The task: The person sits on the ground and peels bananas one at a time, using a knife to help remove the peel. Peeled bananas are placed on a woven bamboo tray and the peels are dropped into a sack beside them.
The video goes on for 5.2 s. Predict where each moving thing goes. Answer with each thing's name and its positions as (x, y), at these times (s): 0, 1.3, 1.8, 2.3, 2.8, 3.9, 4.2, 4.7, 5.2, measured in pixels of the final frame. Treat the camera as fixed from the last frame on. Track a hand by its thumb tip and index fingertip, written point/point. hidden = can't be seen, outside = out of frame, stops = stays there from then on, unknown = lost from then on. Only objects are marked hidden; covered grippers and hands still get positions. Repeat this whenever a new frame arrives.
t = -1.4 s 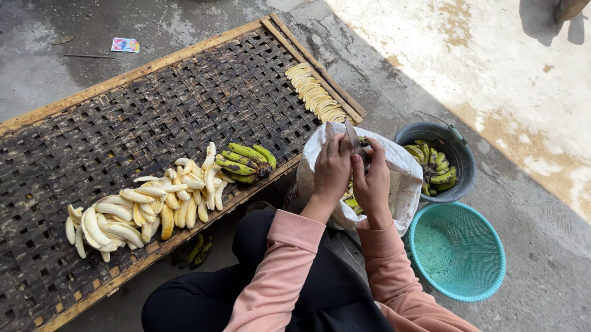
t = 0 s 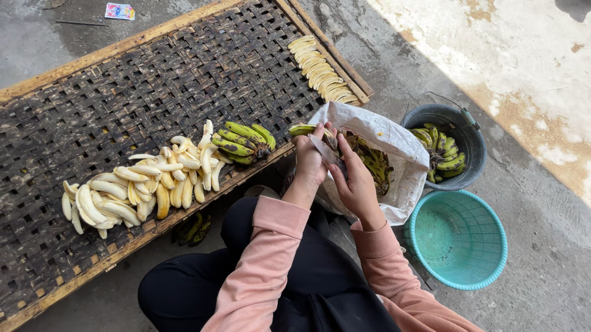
kitchen knife: (327, 153) (385, 159) (364, 136) (388, 148) (374, 127) (376, 136) (368, 128) (394, 136) (326, 164)
small banana: (312, 133) (330, 135) (335, 137) (332, 133) (334, 133) (334, 128) (337, 139) (327, 159) (304, 144)
left hand: (319, 124)/(322, 121) (332, 132)/(339, 126) (339, 136)/(343, 130) (336, 133)/(341, 128) (338, 135)/(340, 130) (327, 131)/(333, 126) (334, 133)/(340, 133) (338, 150)/(343, 134) (284, 125)/(298, 114)
right hand: (331, 167)/(342, 136) (387, 145)/(391, 140) (345, 148)/(349, 138) (377, 145)/(388, 123) (364, 139)/(369, 123) (360, 136)/(360, 126) (349, 133)/(349, 133) (378, 131)/(374, 133) (334, 180)/(332, 152)

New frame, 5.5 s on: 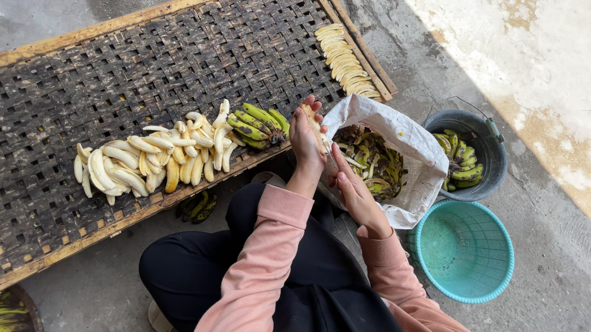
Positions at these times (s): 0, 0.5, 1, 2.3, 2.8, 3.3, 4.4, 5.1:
kitchen knife: (329, 152) (326, 154) hidden (364, 122) (339, 124) (404, 138) (372, 135) (390, 152)
small banana: (315, 129) (314, 127) (332, 143) (125, 158) stops
small banana: (280, 120) (280, 120) (280, 120) (280, 120) (279, 117) (280, 115) (339, 112) (366, 133)
left hand: (299, 109)/(311, 98) (297, 107)/(312, 99) (320, 121)/(335, 116) (157, 112)/(136, 100) (300, 118)/(294, 109) (293, 117)/(286, 101) (354, 137)/(367, 125) (363, 147)/(373, 134)
right hand: (338, 174)/(334, 146) (335, 173)/(333, 145) (338, 160)/(347, 128) (376, 127)/(363, 99) (420, 142)/(362, 94) (415, 162)/(416, 122) (377, 155)/(388, 123) (402, 140)/(380, 140)

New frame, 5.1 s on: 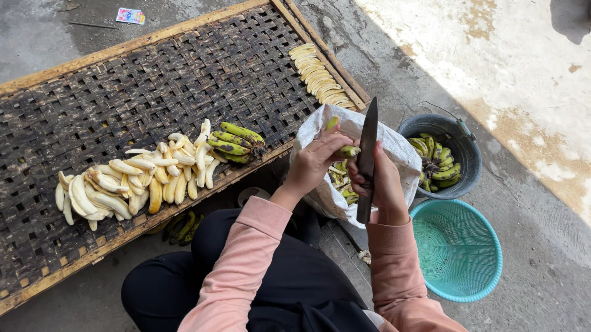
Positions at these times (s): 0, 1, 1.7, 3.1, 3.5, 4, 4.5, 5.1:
kitchen knife: (368, 157) (369, 136) (356, 147) (361, 150) (334, 161) (301, 168) (296, 169) (296, 147)
small banana: (339, 138) (335, 148) (337, 141) (328, 136) (313, 151) (272, 146) (266, 152) (277, 163)
left hand: (341, 154)/(349, 140) (331, 141)/(336, 131) (337, 146)/(334, 132) (322, 129)/(330, 117) (306, 130)/(326, 130) (259, 108)/(274, 106) (255, 111)/(272, 110) (274, 130)/(289, 134)
right hand: (377, 144)/(357, 146) (347, 136)/(346, 134) (336, 143)/(344, 131) (343, 150)/(353, 132) (316, 163)/(328, 140) (309, 179)/(302, 151) (304, 178)/(298, 151) (303, 165)/(297, 141)

